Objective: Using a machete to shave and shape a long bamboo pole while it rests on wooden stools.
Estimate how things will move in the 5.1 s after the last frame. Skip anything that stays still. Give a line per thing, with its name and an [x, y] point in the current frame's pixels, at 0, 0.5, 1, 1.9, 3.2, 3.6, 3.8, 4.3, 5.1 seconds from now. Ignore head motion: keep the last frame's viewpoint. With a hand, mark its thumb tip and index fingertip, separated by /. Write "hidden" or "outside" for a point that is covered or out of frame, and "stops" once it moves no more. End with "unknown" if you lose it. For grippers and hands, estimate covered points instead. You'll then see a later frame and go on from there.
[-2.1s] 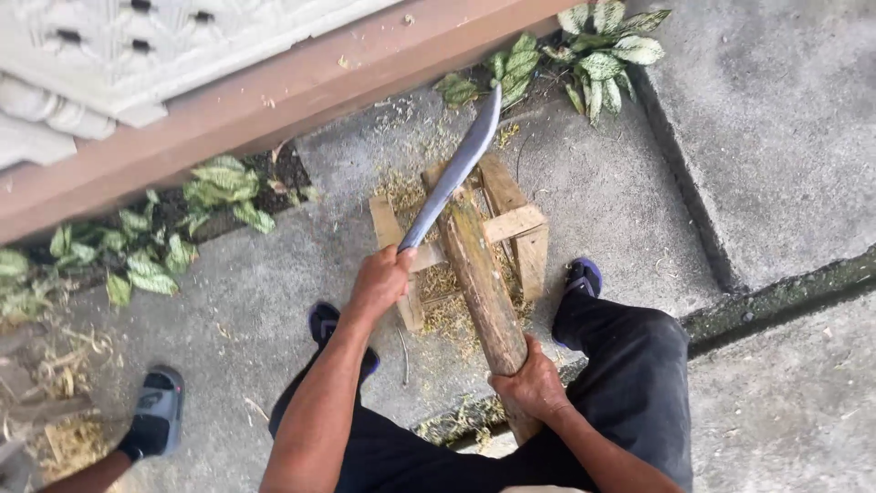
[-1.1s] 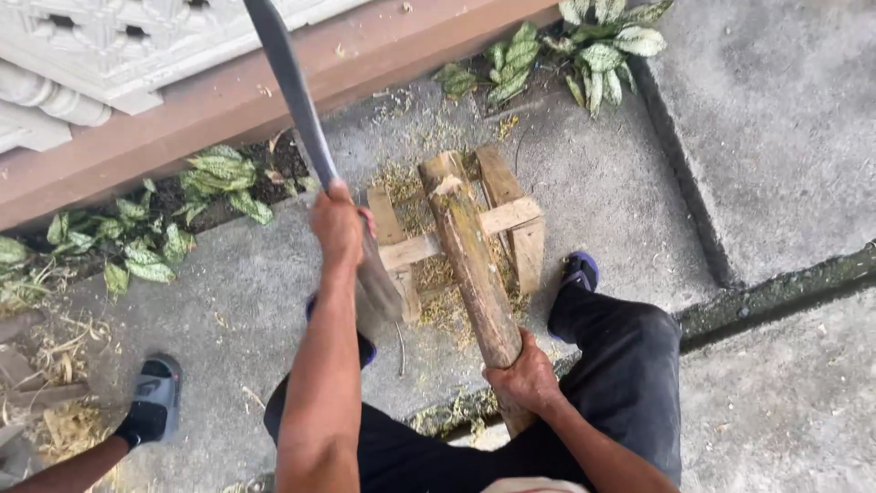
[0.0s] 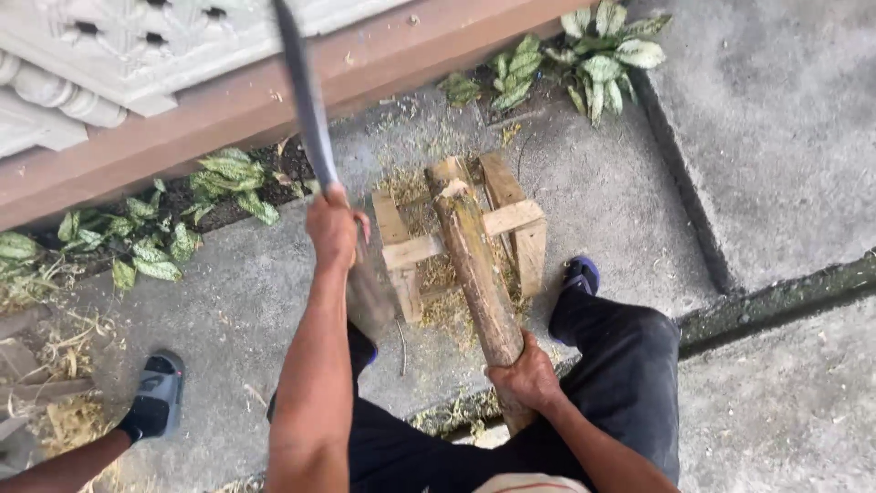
long machete with wooden handle: [320, 153] [375, 176] [424, 194] [366, 150] [384, 172] [425, 191] [431, 193] [378, 153] [381, 166]
left hand: [352, 200]/[361, 209] [374, 202]/[376, 216] [391, 207]/[382, 222] [368, 183]/[367, 205] [379, 208]/[380, 217] [401, 220]/[398, 234] [403, 221]/[396, 232] [394, 206]/[389, 216] [392, 210]/[392, 228]

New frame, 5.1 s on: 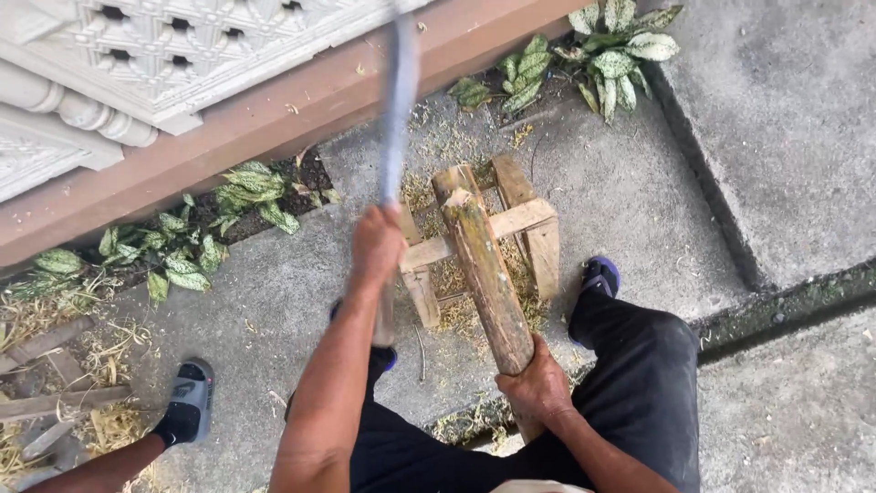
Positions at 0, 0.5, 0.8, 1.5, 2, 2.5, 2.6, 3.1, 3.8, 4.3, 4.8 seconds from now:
long machete with wooden handle: [390, 171] [451, 202] [412, 171] [385, 151] [446, 205] [415, 168] [385, 145] [471, 252] [441, 256] [440, 215] [400, 210]
left hand: [402, 213]/[402, 231] [422, 231]/[412, 232] [412, 222]/[411, 233] [400, 200]/[405, 216] [418, 227]/[415, 239] [409, 209]/[403, 209] [406, 199]/[405, 204] [447, 308]/[434, 287] [405, 282]/[398, 269] [402, 259]/[399, 250] [373, 248]/[364, 242]

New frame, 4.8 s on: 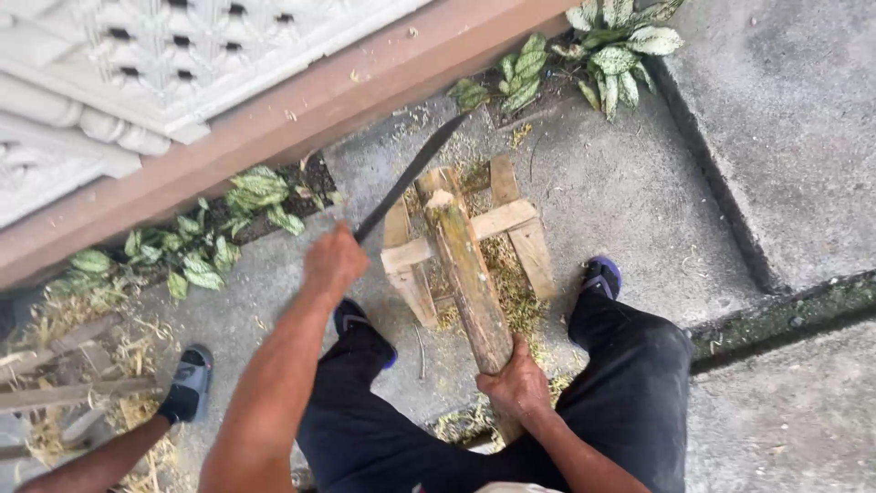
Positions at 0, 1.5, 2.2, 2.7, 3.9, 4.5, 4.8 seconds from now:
long machete with wooden handle: [382, 210] [439, 202] [373, 179] [455, 303] [415, 231] [441, 280] [437, 289]
left hand: [355, 246]/[348, 241] [401, 249]/[395, 238] [403, 239]/[382, 234] [390, 302]/[388, 297] [380, 281]/[374, 275] [442, 344]/[448, 322] [445, 344]/[448, 331]

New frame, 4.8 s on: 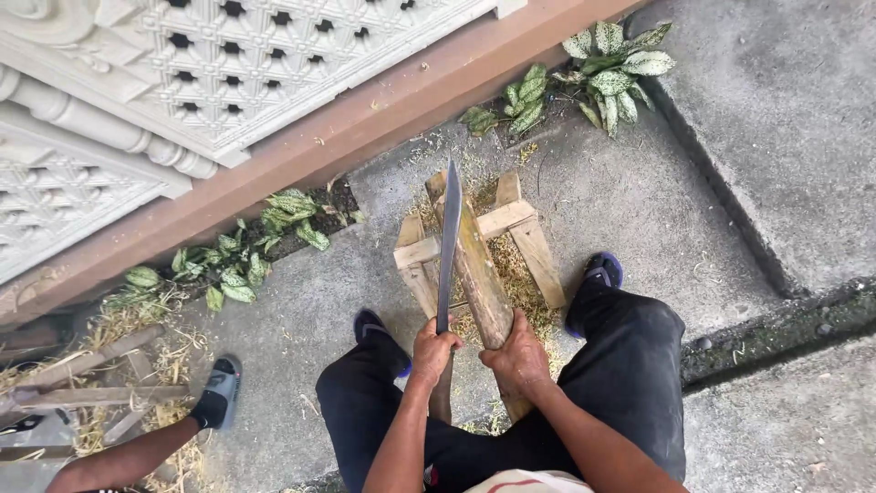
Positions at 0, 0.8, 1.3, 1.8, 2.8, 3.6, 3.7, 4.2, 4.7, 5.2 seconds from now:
long machete with wooden handle: [445, 281] [446, 289] [416, 229] [422, 209] [403, 175] [440, 217] [433, 179] [436, 204] [399, 171] [427, 205]
thick bamboo pole: [487, 296] [483, 286] [483, 283] [483, 281] [485, 276] [484, 284] stops
left hand: [452, 332]/[455, 320] [454, 316]/[463, 333] [419, 262]/[424, 278] [411, 230]/[410, 245] [406, 210]/[411, 228] [422, 220]/[421, 236] [423, 212]/[421, 230] [422, 220]/[416, 233] [404, 203]/[409, 222] [413, 217]/[412, 235]

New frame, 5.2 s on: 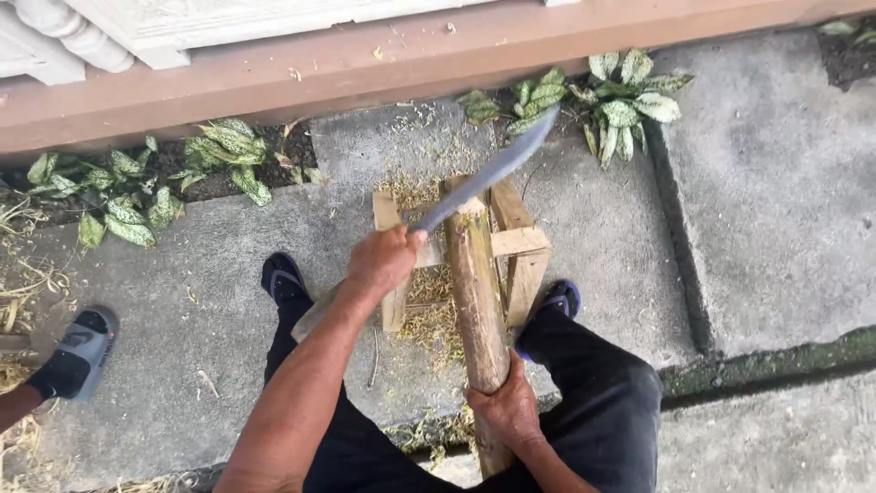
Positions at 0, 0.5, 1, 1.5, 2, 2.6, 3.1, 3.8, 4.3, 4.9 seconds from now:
long machete with wooden handle: [438, 214] [422, 165] [438, 190] [447, 224] [435, 172] [401, 155] [429, 218] [426, 197] [426, 197] [424, 184]
left hand: [420, 224]/[409, 242] [411, 202]/[407, 225] [420, 226]/[411, 242] [420, 236]/[413, 251] [414, 205]/[400, 221] [401, 197]/[391, 217] [408, 222]/[392, 230] [402, 214]/[391, 226] [399, 219]/[389, 231] [410, 229]/[396, 246]

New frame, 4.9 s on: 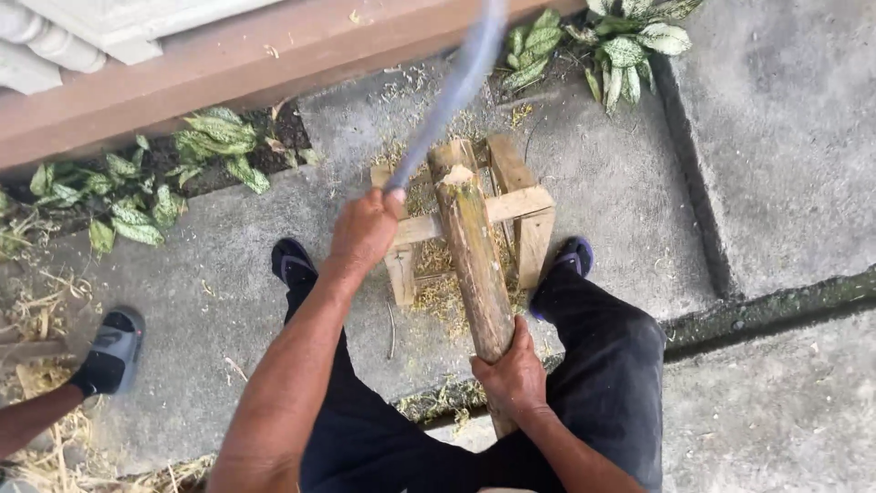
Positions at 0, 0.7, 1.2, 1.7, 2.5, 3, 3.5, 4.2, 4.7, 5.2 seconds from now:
long machete with wooden handle: [413, 157] [440, 189] [404, 146] [447, 229] [436, 181] [462, 277] [309, 340] [346, 239] [414, 216] [454, 239]
left hand: [403, 206]/[392, 225] [410, 209]/[402, 224] [403, 197]/[404, 212] [425, 225]/[416, 231] [415, 215]/[399, 222] [454, 282]/[434, 288] [332, 345]/[331, 349] [393, 329]/[380, 304] [421, 316]/[400, 300] [385, 282]/[371, 262]
right hand: [476, 364]/[527, 316] [478, 361]/[528, 313] [476, 364]/[526, 317] [476, 362]/[526, 313] [470, 360]/[524, 317] [478, 367]/[528, 318] [490, 378]/[523, 317] [482, 372]/[527, 321] [487, 368]/[514, 322] [484, 370]/[489, 325]

